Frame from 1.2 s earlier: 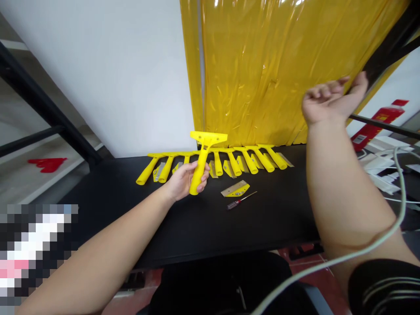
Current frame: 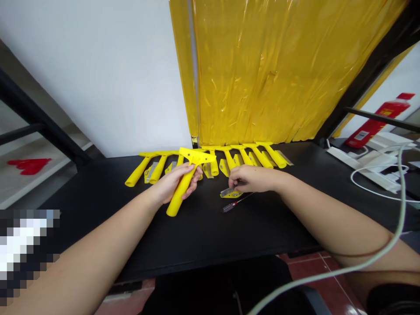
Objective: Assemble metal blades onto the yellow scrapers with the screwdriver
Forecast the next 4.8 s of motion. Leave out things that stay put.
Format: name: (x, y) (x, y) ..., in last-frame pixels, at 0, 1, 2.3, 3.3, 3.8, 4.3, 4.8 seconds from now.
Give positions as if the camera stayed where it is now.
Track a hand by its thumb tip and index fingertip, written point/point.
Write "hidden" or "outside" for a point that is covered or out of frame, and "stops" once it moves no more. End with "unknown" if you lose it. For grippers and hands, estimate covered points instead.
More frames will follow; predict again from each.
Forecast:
yellow scraper handle: (187, 179) (189, 180) (195, 185) (198, 179) (201, 186) (201, 189) (201, 189)
metal blade: (227, 192) (231, 162) (227, 163) (216, 168) (218, 175) (222, 180) (220, 183)
left hand: (195, 166)/(200, 173) (196, 166)/(204, 174) (203, 169)/(207, 182) (207, 182)/(212, 169) (208, 188)/(218, 173) (208, 192)/(220, 180) (207, 193)/(219, 182)
right hand: (239, 188)/(232, 190) (227, 165)/(227, 157) (231, 160)/(228, 161) (220, 174)/(219, 169) (214, 183)/(222, 182) (234, 187)/(233, 188) (242, 193)/(237, 191)

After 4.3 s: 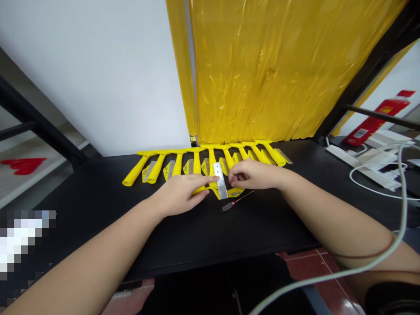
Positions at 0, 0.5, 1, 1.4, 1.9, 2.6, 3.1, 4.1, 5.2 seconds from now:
yellow clamp plate: (234, 192) (234, 189) (234, 190) (233, 193) (233, 193) (232, 191) (235, 171) (219, 185) (217, 186)
left hand: (207, 192)/(219, 180) (206, 193)/(218, 181) (206, 193)/(217, 181) (206, 194)/(217, 183) (206, 194)/(216, 183) (205, 189)/(213, 178) (206, 191)/(215, 179) (207, 194)/(214, 181) (206, 194)/(213, 187)
right hand: (233, 186)/(233, 187) (241, 192)/(236, 190) (243, 194)/(238, 191) (244, 196)/(240, 193) (244, 191)/(236, 190) (234, 197)/(232, 198) (235, 171)/(233, 169) (218, 179)/(223, 168) (232, 186)/(232, 186)

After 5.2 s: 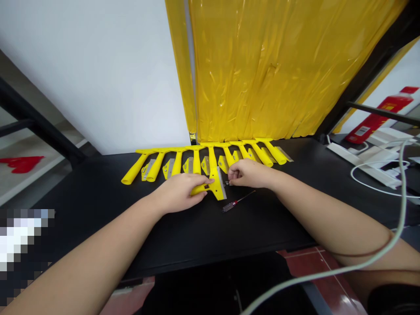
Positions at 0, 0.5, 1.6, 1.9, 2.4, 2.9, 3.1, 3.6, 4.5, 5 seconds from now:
right hand: (232, 184)/(232, 184) (229, 184)/(229, 185) (229, 183)/(227, 186) (228, 183)/(228, 186) (219, 181)/(219, 180) (215, 180)/(222, 168) (220, 171)/(223, 167) (227, 186)/(227, 189) (217, 191)/(215, 193) (216, 188)/(219, 188)

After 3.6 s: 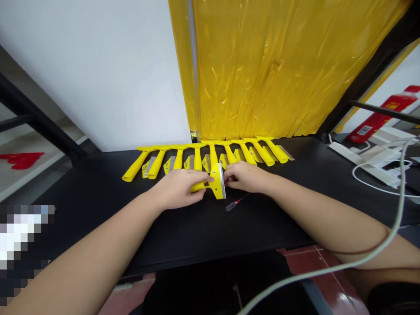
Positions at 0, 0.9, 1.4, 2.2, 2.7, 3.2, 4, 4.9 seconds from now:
yellow scraper handle: (199, 186) (199, 185) (200, 184) (200, 185) (200, 183) (191, 184) (193, 184) (186, 175)
metal blade: (222, 181) hidden hidden (222, 180) (222, 176) (216, 153) (214, 152) (205, 146)
yellow clamp plate: (217, 182) (216, 180) (215, 180) (217, 181) (218, 178) (212, 159) (212, 158) (202, 152)
small screwdriver: (238, 201) (238, 201) (238, 201) (238, 201) (238, 201) (238, 201) (238, 201) (231, 188)
left hand: (202, 190)/(212, 184) (203, 190)/(209, 186) (203, 190)/(210, 184) (203, 189)/(212, 183) (203, 188)/(217, 183) (207, 174)/(202, 164) (205, 172)/(200, 162) (197, 163)/(190, 154)
right hand: (228, 184)/(228, 188) (218, 189)/(216, 191) (217, 186)/(220, 186) (229, 179)/(227, 181) (228, 178)/(227, 182) (223, 165)/(223, 164) (221, 168)/(223, 163) (228, 196)/(220, 197)

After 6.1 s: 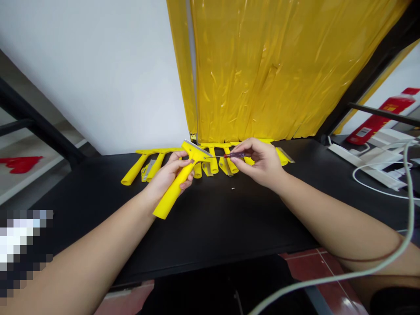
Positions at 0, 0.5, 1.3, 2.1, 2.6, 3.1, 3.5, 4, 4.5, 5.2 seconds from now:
yellow scraper handle: (182, 176) (186, 178) (185, 177) (186, 176) (186, 176) (184, 177) (183, 177) (184, 178) (186, 177) (199, 194)
metal blade: (198, 147) (199, 145) (196, 143) (197, 143) (197, 143) (197, 143) (198, 144) (200, 145) (203, 148) (232, 185)
yellow clamp plate: (196, 152) (196, 151) (194, 148) (195, 148) (195, 148) (196, 149) (196, 150) (198, 151) (200, 154) (221, 181)
small screwdriver: (227, 156) (227, 156) (226, 155) (226, 156) (224, 158) (224, 161) (223, 161) (224, 164) (230, 182) (233, 168)
left hand: (191, 164)/(186, 154) (196, 165)/(185, 157) (195, 164)/(183, 156) (196, 165)/(183, 158) (196, 166)/(182, 159) (194, 168)/(181, 161) (195, 166)/(184, 159) (196, 169)/(186, 160) (197, 165)/(192, 154) (215, 183)/(214, 178)
right hand: (232, 161)/(235, 156) (229, 159)/(231, 157) (228, 158)/(231, 159) (229, 154)/(235, 164) (223, 161)/(233, 171) (223, 159)/(235, 170) (221, 163)/(233, 173) (224, 166)/(229, 173) (236, 192)/(236, 192) (220, 176)/(220, 176)

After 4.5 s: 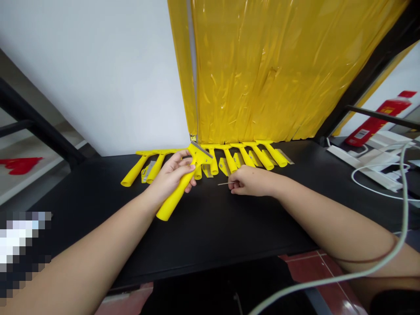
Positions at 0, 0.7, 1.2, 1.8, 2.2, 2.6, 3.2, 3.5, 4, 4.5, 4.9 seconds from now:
yellow scraper handle: (186, 179) (199, 195) (199, 197) (187, 181) (188, 182) (188, 183) (187, 182) (186, 182) (187, 182) (187, 180) (185, 177)
metal blade: (203, 150) (232, 186) (215, 168) (199, 149) (202, 151) hidden hidden hidden (198, 149) (198, 147) (197, 145)
yellow clamp plate: (200, 156) (221, 182) (217, 173) (197, 156) (199, 157) (199, 158) (198, 157) (196, 155) (195, 154) stops
small screwdriver: (230, 183) (233, 169) (233, 169) (220, 167) (221, 170) (222, 167) (226, 161) stops
left hand: (197, 166)/(192, 155) (215, 184)/(214, 179) (217, 186)/(212, 179) (198, 166)/(191, 160) (201, 170)/(193, 161) (199, 171)/(195, 161) (198, 169)/(194, 161) (197, 169)/(191, 159) (197, 168)/(191, 159) stops
right hand: (236, 193)/(235, 193) (220, 177)/(220, 177) (217, 178)/(228, 168) (222, 176)/(219, 172) (221, 178)/(227, 170) (221, 171)/(226, 169) (226, 156)/(227, 166) (226, 156)/(229, 167) (227, 158)/(228, 163) (225, 165)/(229, 163) (222, 161)/(228, 169)

